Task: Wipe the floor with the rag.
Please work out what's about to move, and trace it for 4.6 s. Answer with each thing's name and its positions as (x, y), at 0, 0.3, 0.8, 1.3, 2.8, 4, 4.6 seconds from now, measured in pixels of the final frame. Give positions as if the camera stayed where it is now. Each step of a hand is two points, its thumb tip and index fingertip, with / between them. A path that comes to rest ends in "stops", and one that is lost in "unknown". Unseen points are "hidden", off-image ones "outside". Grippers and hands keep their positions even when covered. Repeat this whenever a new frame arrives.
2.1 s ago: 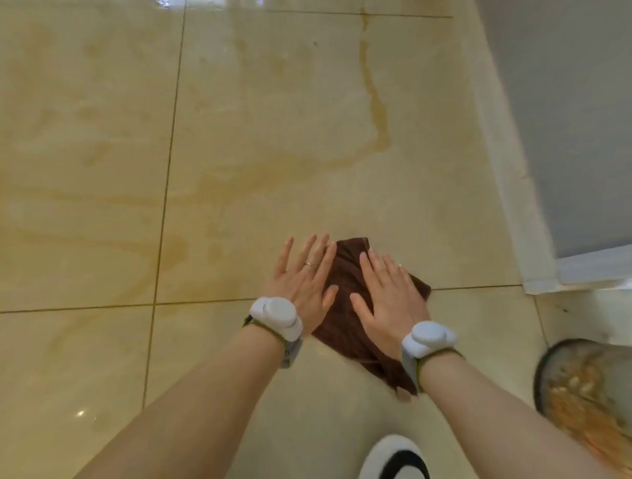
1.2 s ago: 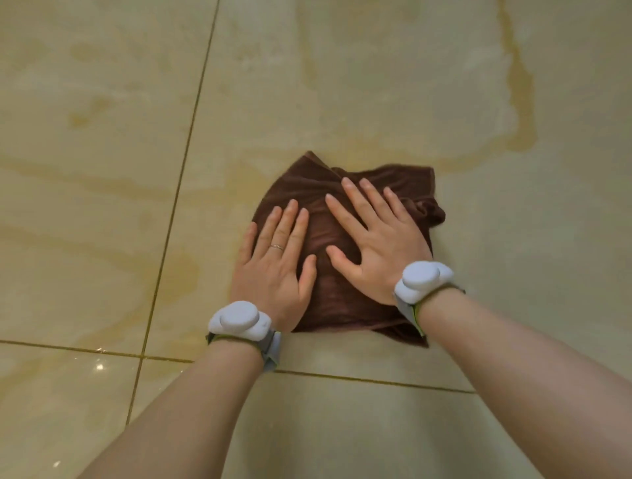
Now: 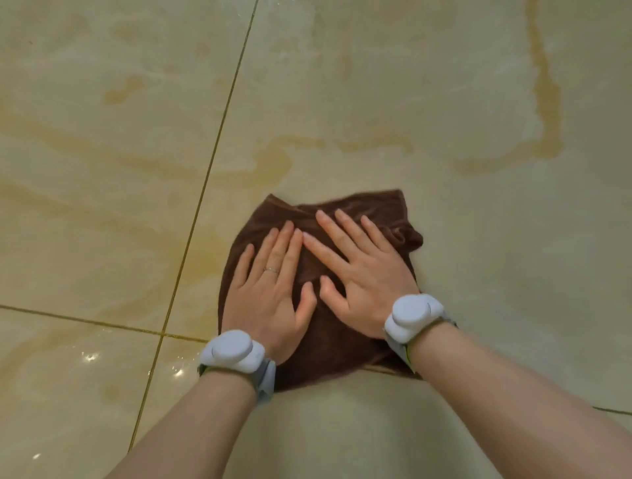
brown rag: (320, 288) (295, 197) (216, 306) (190, 301) (52, 358) outside outside
left hand: (304, 277)/(291, 229) (282, 192)/(269, 148) (192, 319)/(168, 271) (170, 303)/(141, 259) (27, 358)/outside outside outside
right hand: (323, 270)/(310, 224) (296, 187)/(286, 147) (209, 309)/(188, 262) (187, 291)/(160, 251) (44, 344)/(11, 305) outside outside

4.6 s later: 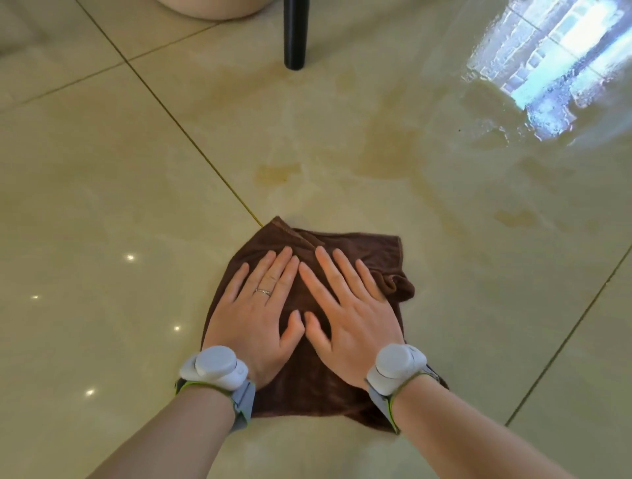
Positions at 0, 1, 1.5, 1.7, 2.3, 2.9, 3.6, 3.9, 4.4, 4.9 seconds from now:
brown rag: (308, 324) (291, 211) (233, 296) (216, 261) (195, 199) (184, 129) (245, 210) (251, 178) (249, 115) (306, 227)
left hand: (295, 308)/(291, 257) (274, 202)/(268, 164) (213, 278)/(210, 229) (199, 248)/(196, 201) (179, 184)/(173, 144) (163, 115)/(150, 85) (231, 201)/(217, 164) (236, 164)/(226, 131) (236, 101)/(227, 75) (294, 216)/(288, 178)
right hand: (310, 309)/(308, 261) (290, 206)/(285, 167) (226, 278)/(224, 231) (212, 248)/(212, 204) (195, 187)/(193, 147) (180, 118)/(172, 90) (243, 197)/(236, 164) (250, 165)/(244, 134) (248, 98)/(244, 79) (306, 211)/(304, 179)

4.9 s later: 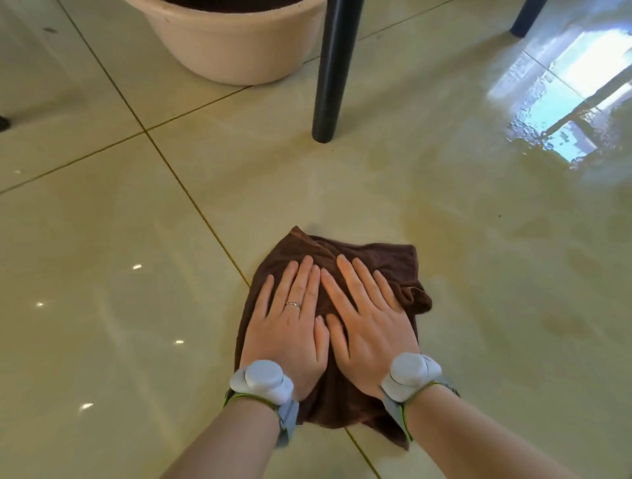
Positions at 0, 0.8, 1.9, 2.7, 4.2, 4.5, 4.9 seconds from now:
brown rag: (330, 332) (365, 207) (411, 295) (422, 214) (428, 210) (485, 298) (507, 245)
left hand: (317, 318)/(311, 271) (351, 195)/(341, 162) (400, 291)/(394, 243) (416, 213)/(408, 174) (422, 211)/(413, 170) (476, 295)/(478, 246) (503, 236)/(503, 195)
right hand: (331, 315)/(330, 273) (366, 192)/(359, 162) (435, 286)/(434, 245) (445, 213)/(446, 178) (450, 207)/(451, 172) (510, 297)/(518, 258) (535, 237)/(542, 206)

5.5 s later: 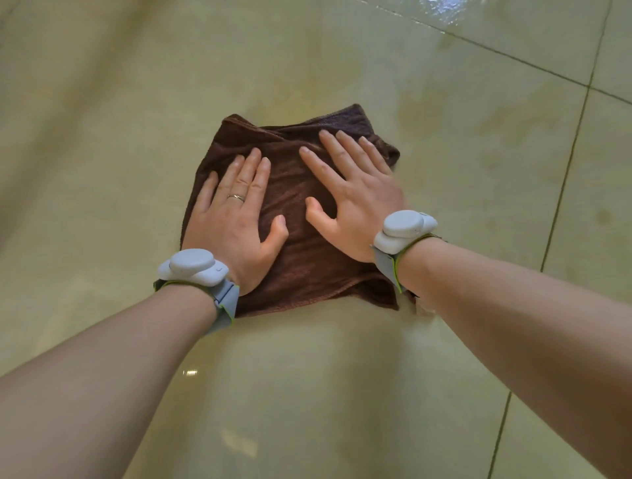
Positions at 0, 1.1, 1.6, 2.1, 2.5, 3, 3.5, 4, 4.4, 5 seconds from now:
brown rag: (290, 212) (406, 281) (410, 299) (461, 405) (530, 314) (533, 316) (524, 466) (611, 377) (629, 366) outside
left hand: (277, 215)/(260, 159) (397, 275)/(398, 215) (399, 310)/(400, 248) (445, 393)/(461, 331) (524, 308)/(538, 250) (523, 309)/(542, 253) (507, 459)/(541, 399) (610, 367)/outside (629, 372)/outside outside
right hand: (313, 195)/(311, 147) (438, 273)/(454, 223) (441, 305)/(457, 254) (491, 400)/(514, 345) (567, 314)/(593, 269) (563, 315)/(592, 269) (550, 475)/(590, 431) outside outside outside

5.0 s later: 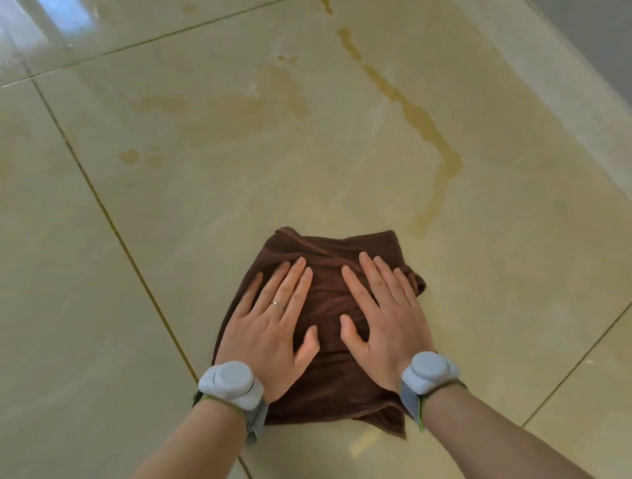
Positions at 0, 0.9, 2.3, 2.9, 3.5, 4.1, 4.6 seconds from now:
brown rag: (320, 328) (368, 206) (402, 194) (401, 173) (403, 124) (440, 207) (462, 139)
left hand: (314, 319)/(306, 263) (360, 201)/(357, 153) (397, 198)/(383, 155) (398, 168)/(386, 127) (401, 120)/(388, 86) (434, 201)/(427, 156) (464, 130)/(454, 94)
right hand: (351, 306)/(353, 261) (390, 198)/(395, 160) (421, 187)/(418, 149) (420, 156)/(417, 122) (422, 112)/(419, 83) (458, 195)/(457, 161) (484, 125)/(488, 97)

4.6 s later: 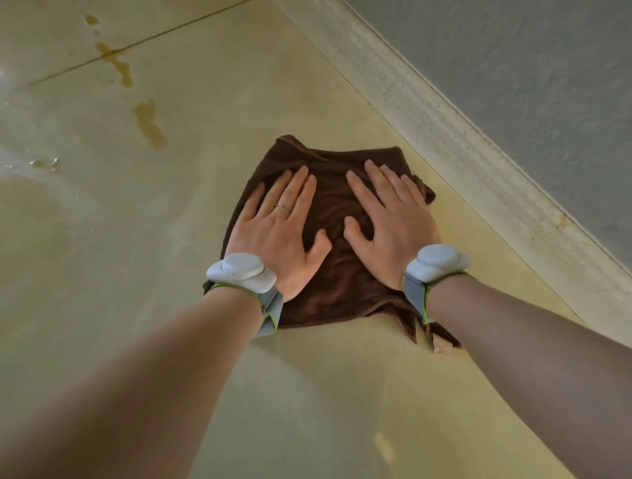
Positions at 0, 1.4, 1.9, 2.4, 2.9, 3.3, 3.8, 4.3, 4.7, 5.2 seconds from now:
brown rag: (326, 235) (134, 255) (77, 401) (27, 410) outside outside outside outside outside outside
left hand: (319, 229)/(305, 177) (109, 257)/(78, 206) (44, 413)/(2, 353) outside outside outside outside outside outside outside
right hand: (353, 215)/(358, 173) (152, 231)/(148, 180) (104, 372)/(89, 308) (53, 365)/(35, 302) outside outside outside outside outside outside

